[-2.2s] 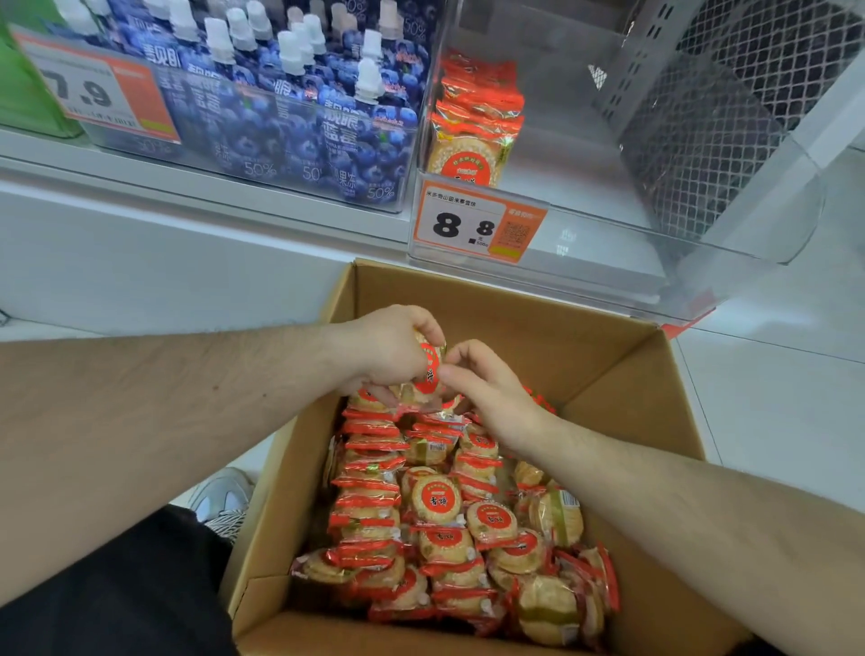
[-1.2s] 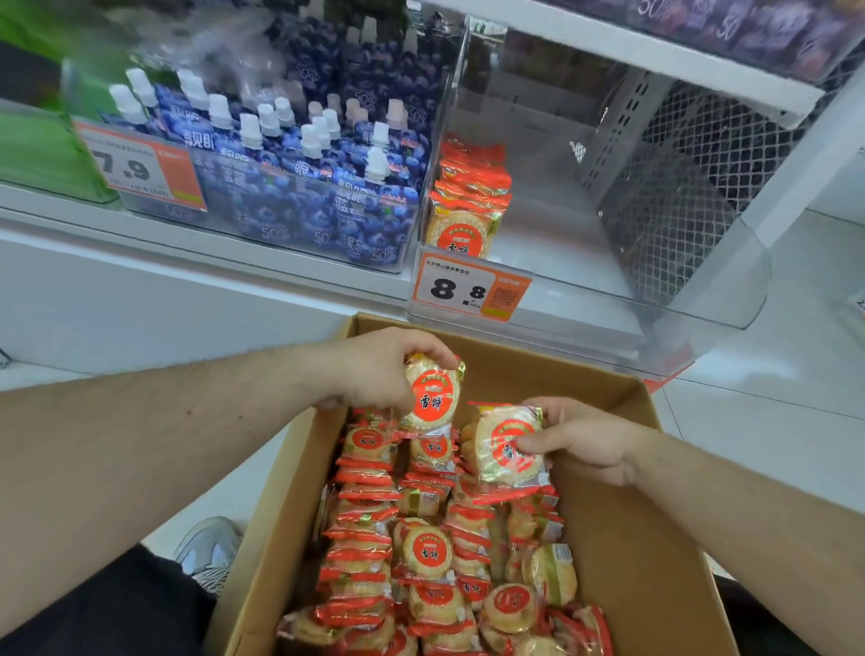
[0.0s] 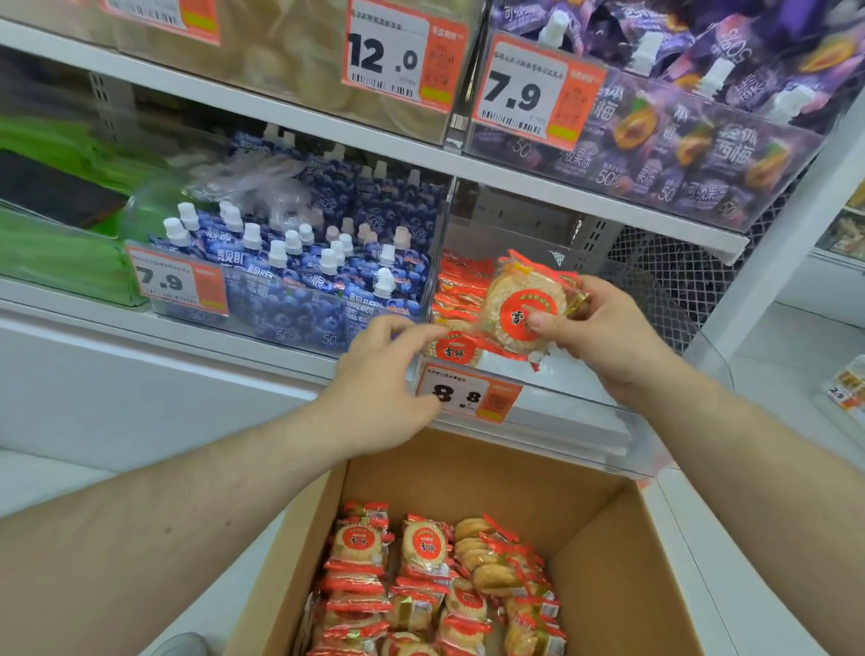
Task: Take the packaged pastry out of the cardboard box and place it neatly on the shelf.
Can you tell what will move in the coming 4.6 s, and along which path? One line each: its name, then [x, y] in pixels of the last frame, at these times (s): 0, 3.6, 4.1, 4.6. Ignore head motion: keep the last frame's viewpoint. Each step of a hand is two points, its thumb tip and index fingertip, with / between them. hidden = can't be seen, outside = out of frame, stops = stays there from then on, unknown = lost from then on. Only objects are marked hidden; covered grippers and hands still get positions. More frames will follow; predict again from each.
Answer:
red-trimmed rice cracker packet: [524, 310] [461, 347] stops
red-trimmed rice cracker packet: hidden [419, 570] [423, 521] [427, 497]
red-trimmed rice cracker packet: hidden outside [506, 543] [463, 510]
left hand: [435, 395]/[448, 324] [417, 564]/[453, 517] [420, 515]/[459, 470] [437, 520]/[479, 459]
right hand: [525, 324]/[534, 294] outside [527, 539]/[504, 522] [477, 501]/[484, 488]

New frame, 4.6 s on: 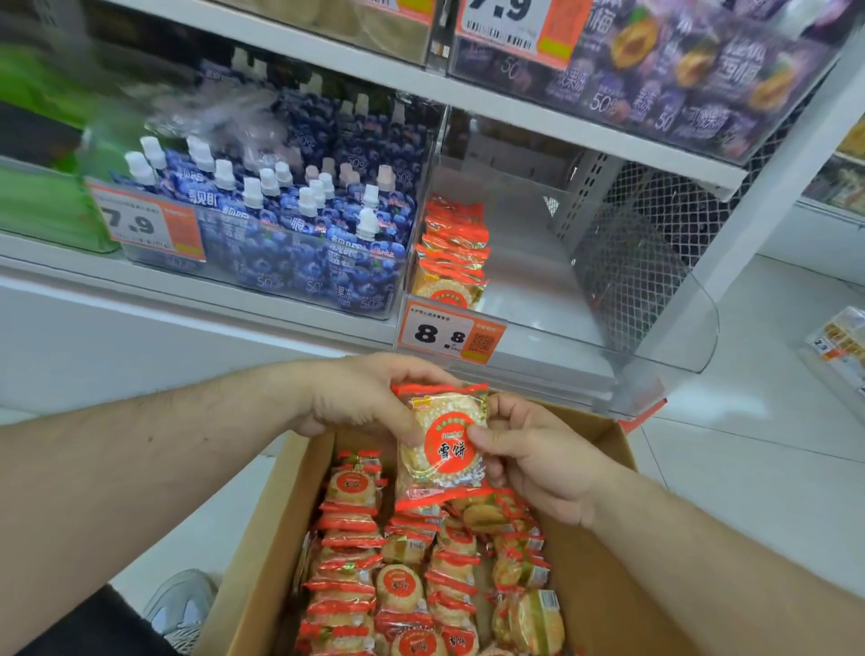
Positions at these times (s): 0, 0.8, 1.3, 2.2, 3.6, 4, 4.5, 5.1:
red-trimmed rice cracker packet: [446, 442] [524, 256] [469, 277] [455, 299] stops
left hand: [421, 453]/[464, 397] [440, 342]/[451, 271] [419, 359]/[440, 282] [420, 360]/[441, 281] [415, 260]/[437, 231] [442, 273]/[457, 231] [437, 290]/[410, 249] [442, 310]/[419, 261]
right hand: [461, 436]/[469, 425] [533, 275]/[543, 236] [481, 300]/[481, 269] [443, 298]/[453, 304] [496, 174]/[450, 223] [516, 192]/[502, 237] [481, 239]/[481, 295] [455, 239]/[452, 296]

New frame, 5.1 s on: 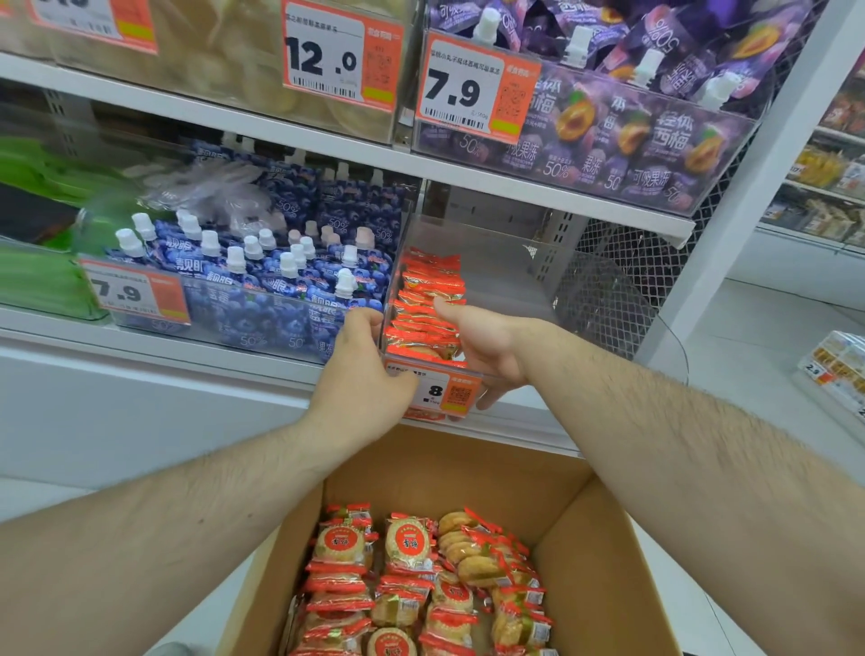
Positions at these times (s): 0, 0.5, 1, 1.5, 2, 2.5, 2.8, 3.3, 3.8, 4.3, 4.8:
red-trimmed rice cracker packet: hidden hidden [479, 569] [400, 542] [346, 512] [349, 512] [349, 500] [399, 478] hidden hidden hidden
red-trimmed rice cracker packet: [408, 542] [408, 542] [408, 542] [408, 542] [408, 542] [407, 542] [408, 550] [441, 479] [443, 409] [505, 296] [488, 294]
left hand: [416, 364]/[391, 318] [428, 461]/[445, 443] [410, 515]/[426, 492] [381, 515]/[385, 501] [344, 517]/[367, 475] [338, 526]/[371, 476] [337, 512]/[373, 466] [414, 499]/[450, 434] [445, 409]/[455, 302] [404, 311]/[408, 270] [387, 325]/[406, 299]
right hand: [428, 294]/[431, 346] [463, 385]/[476, 388] [487, 571]/[487, 571] [413, 563]/[428, 554] [412, 509]/[426, 526] [394, 564]/[410, 564] [420, 571]/[426, 568] [446, 515]/[434, 506] [435, 413]/[432, 386] [496, 300]/[509, 292] [488, 292]/[505, 294]

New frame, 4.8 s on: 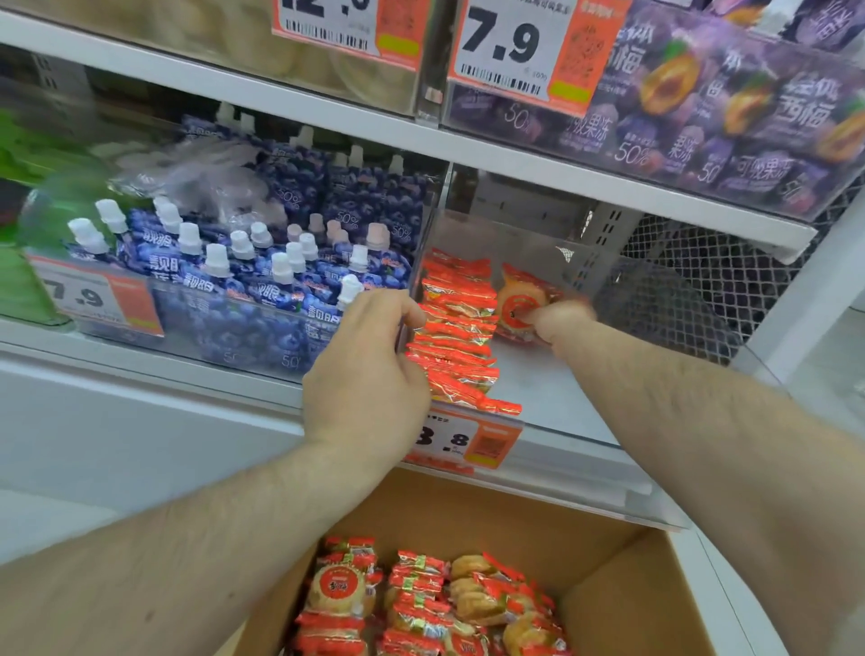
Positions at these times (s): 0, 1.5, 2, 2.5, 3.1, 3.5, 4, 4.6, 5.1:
red-trimmed rice cracker packet: hidden hidden [368, 582] [361, 546] [363, 548] [401, 546] hidden hidden hidden
red-trimmed rice cracker packet: hidden hidden hidden hidden [423, 634] [487, 573] [474, 501] [564, 318] [517, 321]
left hand: [399, 352]/[426, 323] [364, 573]/[387, 551] [366, 547]/[366, 512] [364, 547]/[384, 490] [345, 526]/[394, 496] [381, 518]/[426, 497] [460, 506]/[476, 402] [432, 354]/[423, 295] [409, 347]/[419, 294]
right hand: [522, 303]/[541, 305] [371, 589]/[380, 608] [400, 588]/[393, 589] [411, 589]/[412, 617] [465, 655]/[458, 655] [524, 608]/[521, 611] [507, 519]/[544, 455] [557, 340]/[570, 318] [502, 335]/[518, 323]

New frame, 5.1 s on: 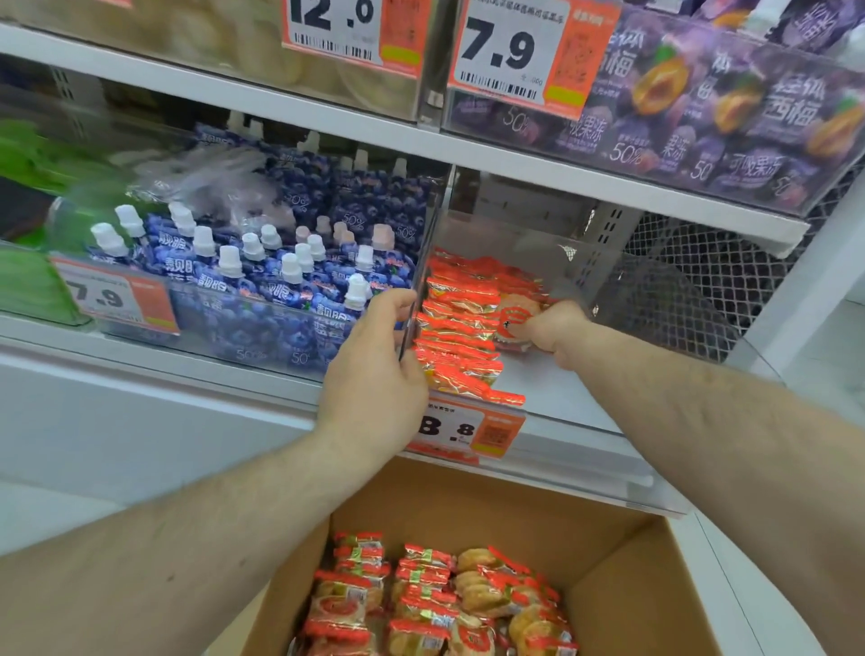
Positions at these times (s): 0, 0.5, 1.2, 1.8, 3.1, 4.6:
red-trimmed rice cracker packet: hidden hidden hidden hidden outside [577, 330]
left hand: [414, 342]/[423, 291] [425, 350]/[426, 294] [406, 568]/[428, 542] [379, 608]/[396, 585] [364, 597]/[423, 533] [443, 384]/[412, 282]
right hand: [504, 332]/[521, 320] [520, 348]/[530, 343] [466, 546]/[460, 542] outside outside [574, 346]/[582, 331]

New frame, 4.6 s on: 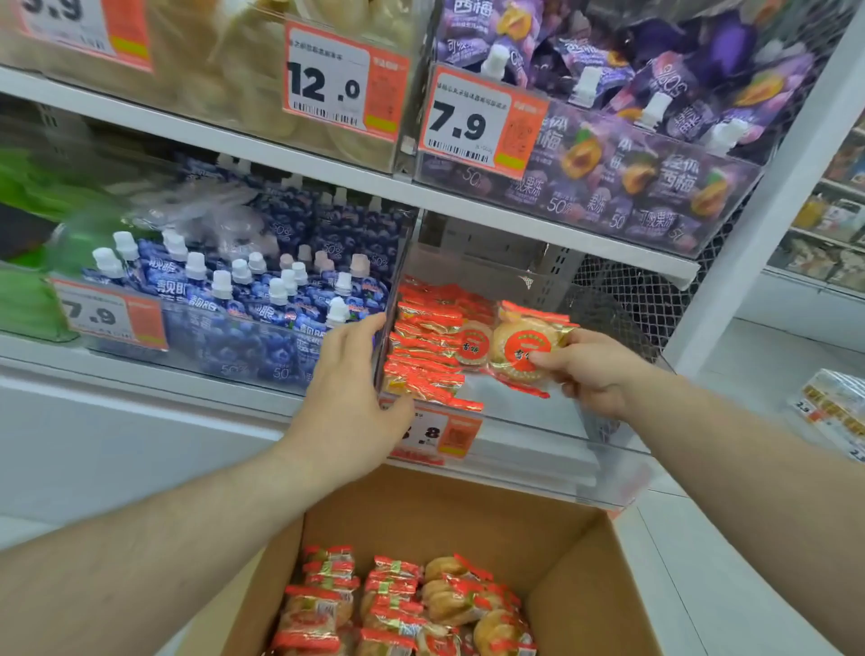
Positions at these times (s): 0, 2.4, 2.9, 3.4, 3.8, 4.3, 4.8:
red-trimmed rice cracker packet: [527, 348] [479, 362] [479, 362] [479, 362] [479, 362] [479, 362] hidden
red-trimmed rice cracker packet: hidden outside [397, 613] [395, 596] [400, 569] [435, 476] hidden
red-trimmed rice cracker packet: hidden outside outside outside [473, 594] [486, 495] [498, 369]
right hand: [525, 362]/[531, 349] outside outside outside [471, 618]/[447, 590] [483, 524]/[467, 476] [499, 386]/[507, 368]

